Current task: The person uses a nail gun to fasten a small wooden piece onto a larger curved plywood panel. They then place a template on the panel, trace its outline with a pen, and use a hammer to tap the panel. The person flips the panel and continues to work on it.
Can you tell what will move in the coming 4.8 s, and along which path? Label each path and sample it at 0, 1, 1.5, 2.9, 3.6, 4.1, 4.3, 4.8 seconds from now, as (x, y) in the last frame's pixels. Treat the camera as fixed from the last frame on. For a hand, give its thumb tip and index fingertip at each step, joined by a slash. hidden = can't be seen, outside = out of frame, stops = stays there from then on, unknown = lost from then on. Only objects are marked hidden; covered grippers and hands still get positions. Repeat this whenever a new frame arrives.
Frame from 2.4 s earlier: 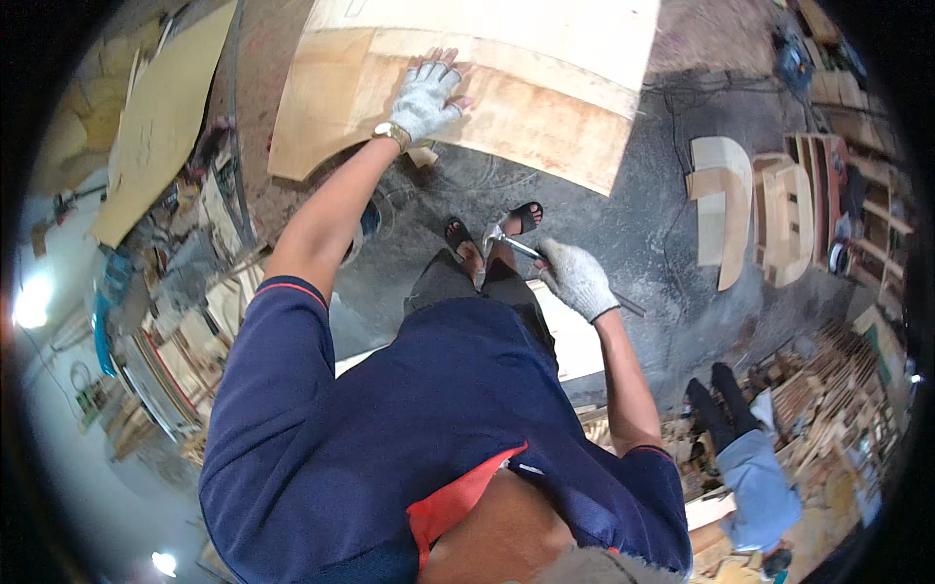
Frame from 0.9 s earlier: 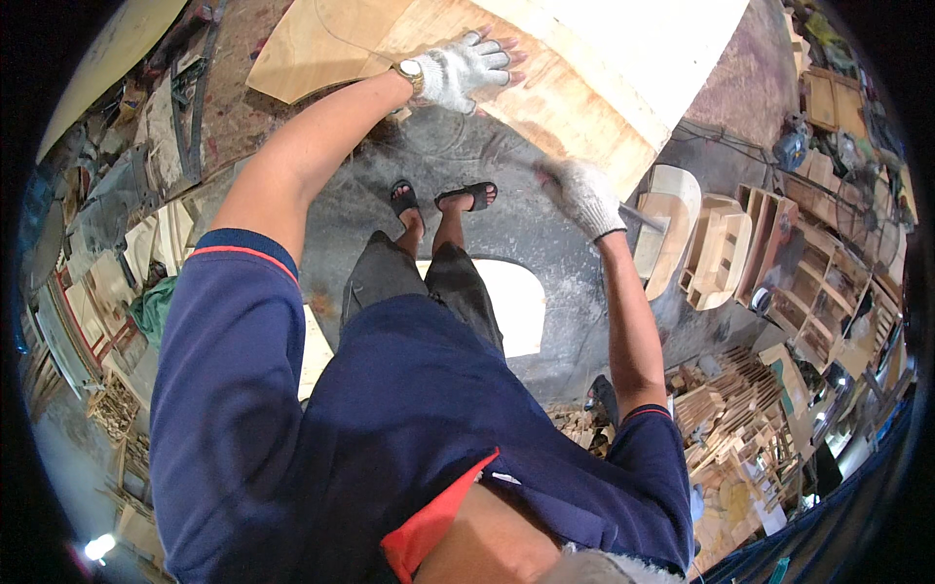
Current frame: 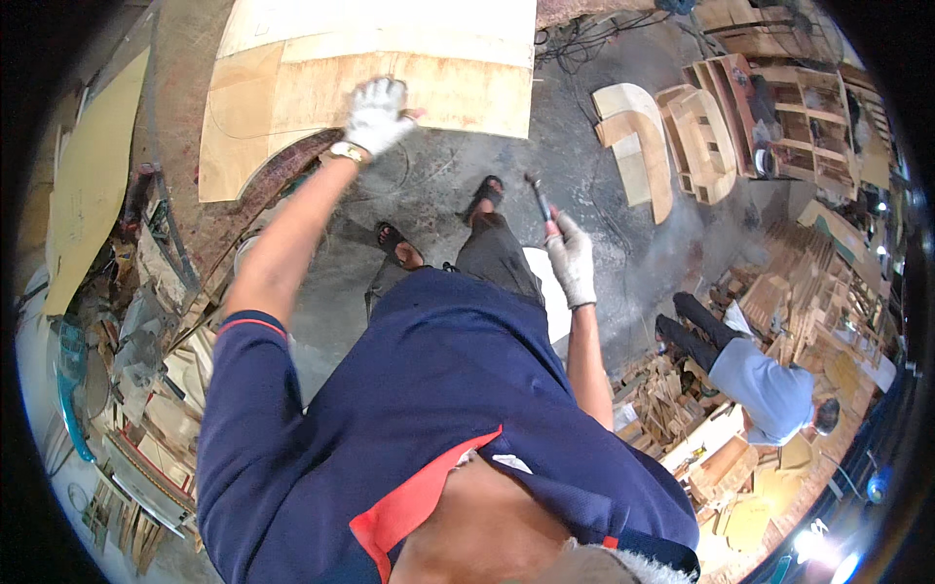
claw hammer with metal handle: (545, 209) (535, 132) (545, 103) (474, 46) (466, 40) (297, 151) (210, 234) (176, 271)
large curved plywood panel: (373, 58) (373, 58) (373, 58) (373, 3) (345, 7) outside outside outside
left hand: (417, 114)/(403, 81) (491, 147)/(467, 89) (504, 141)/(473, 92) (390, 117)/(370, 126) (399, 112)/(373, 132) (350, 161)/(346, 170) (236, 226)/(238, 236) (311, 208)/(306, 216)
right hand: (549, 224)/(549, 209) (544, 154)/(528, 144) (548, 123)/(546, 127) (455, 38)/(481, 49) (452, 35)/(473, 45) (382, 111)/(381, 115) (450, 107)/(450, 116) (570, 232)/(578, 234)

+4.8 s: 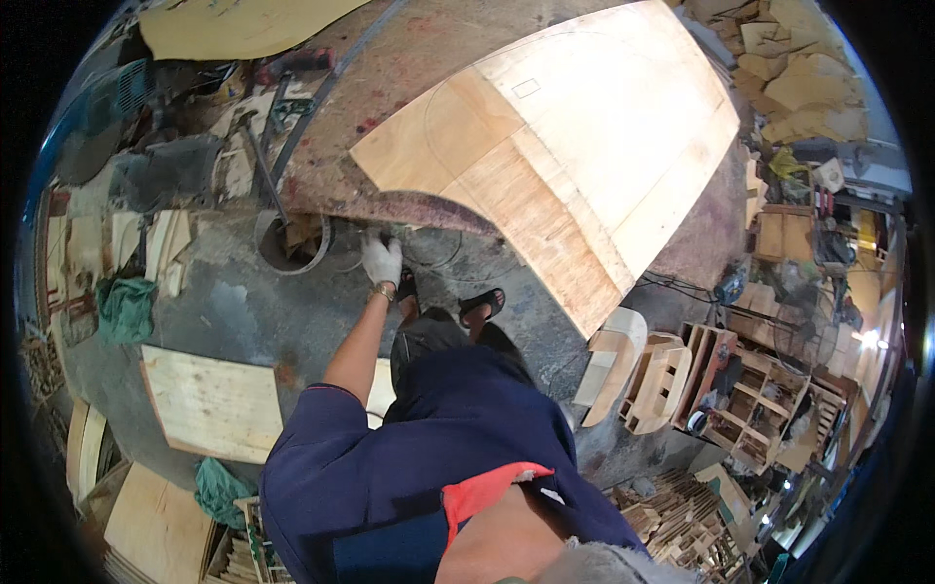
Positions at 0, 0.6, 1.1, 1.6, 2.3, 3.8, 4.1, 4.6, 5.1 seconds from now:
large curved plywood panel: (577, 153) (577, 153) (577, 153) (577, 153) (577, 153) (588, 129) (559, 141) (571, 150) (611, 179)
teal pneumatic nail gun: hidden (417, 247) (461, 319) (621, 364) (686, 314) (729, 240) (729, 240) (722, 242) (714, 245)
left hand: (392, 238)/(380, 238) (429, 271)/(425, 265) (457, 310)/(457, 306) (580, 365)/(583, 352) (661, 351)/(651, 333) (669, 198)/(673, 183) (671, 192)/(677, 177) (632, 241)/(639, 206) (508, 308)/(479, 317)
right hand: (548, 405)/(551, 409) (515, 456)/(516, 462) (532, 360)/(545, 327) (591, 393)/(609, 346) (667, 341)/(681, 301) (692, 164)/(686, 171) (681, 163)/(679, 165) (675, 156)/(673, 158) (711, 222)/(716, 223)

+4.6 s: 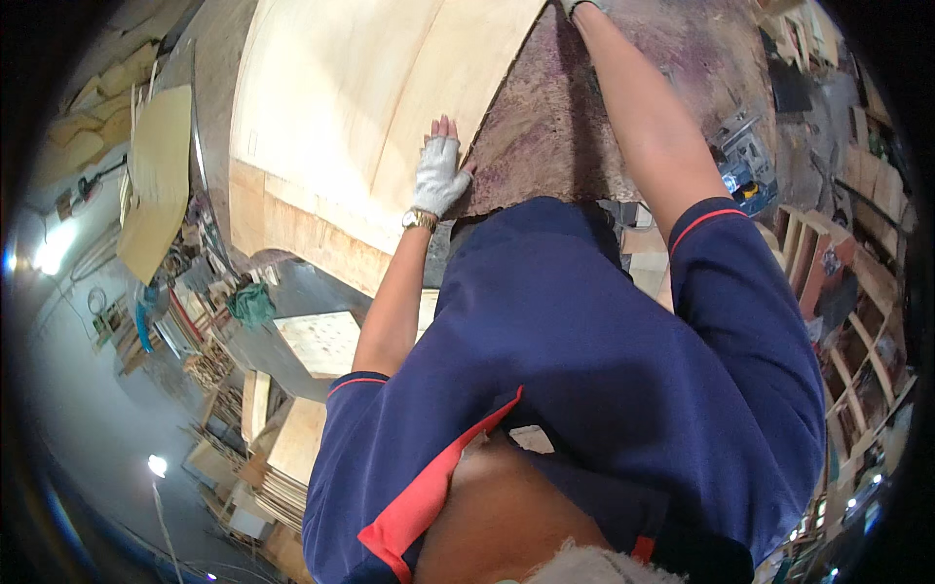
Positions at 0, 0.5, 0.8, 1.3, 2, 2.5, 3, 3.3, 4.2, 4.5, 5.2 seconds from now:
large curved plywood panel: (358, 109) (387, 120) (396, 93) (356, 124) (336, 140) (317, 147) (322, 135) (303, 177) (273, 220) (303, 146) (299, 129)
teal pneumatic nail gun: (643, 105) (624, 117) (625, 100) (372, 64) (319, 103) (294, 249) (292, 259) (327, 294) (334, 366) (306, 341) (299, 239)
left hand: (472, 164)/(448, 120) (371, 279)/(367, 284) (388, 268)/(388, 259) (390, 271)/(390, 265) (394, 271)/(398, 270) (396, 272)/(400, 264) (403, 253)/(408, 248) (369, 274)/(379, 265) (334, 372)/(333, 353) (311, 337)/(315, 317) (304, 220)/(313, 210)
right hand: outside (626, 66)/(656, 61) (624, 109)/(652, 85) (400, 36)/(406, 27) (346, 74)/(351, 61) (320, 225)/(315, 204) (322, 231)/(319, 216) (363, 277)/(345, 244) (315, 310)/(306, 293) (269, 232)/(260, 222) (276, 228)/(257, 221)

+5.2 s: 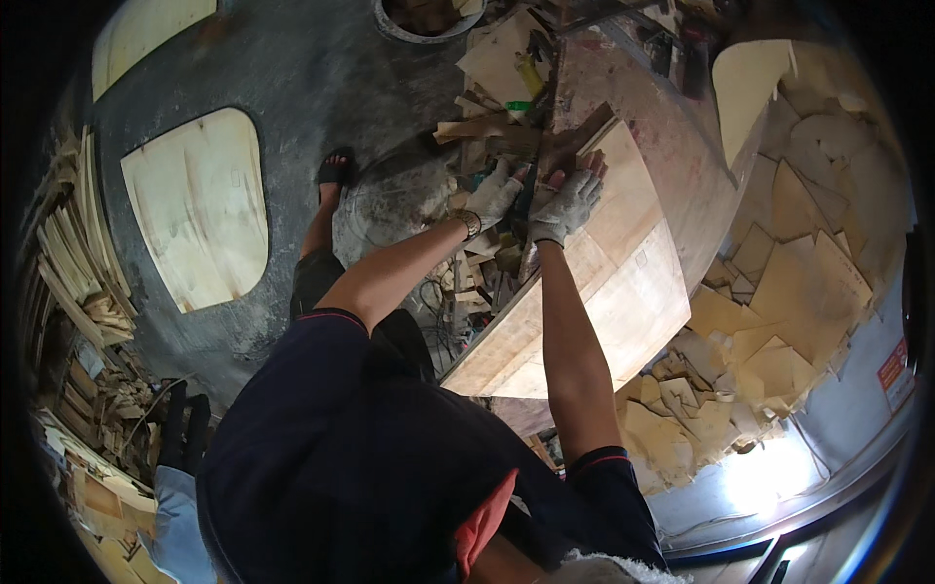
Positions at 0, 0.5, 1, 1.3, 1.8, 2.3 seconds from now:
claw hammer with metal handle: hidden (589, 13) (577, 8) (505, 133) (489, 364) (541, 344)
large curved plywood panel: (606, 285) (603, 286) (574, 287) (574, 287) (566, 301) (567, 285)
left hand: (519, 175)/(509, 160) (512, 147)/(500, 129) (591, 8)/(555, 13) (459, 196)/(428, 212) (425, 364)/(416, 341) (447, 322)/(441, 313)
right hand: (557, 170)/(591, 152) (544, 167)/(579, 148) (533, 152)/(572, 137) (550, 159)/(565, 145) (468, 383)/(467, 372) (506, 370)/(532, 359)

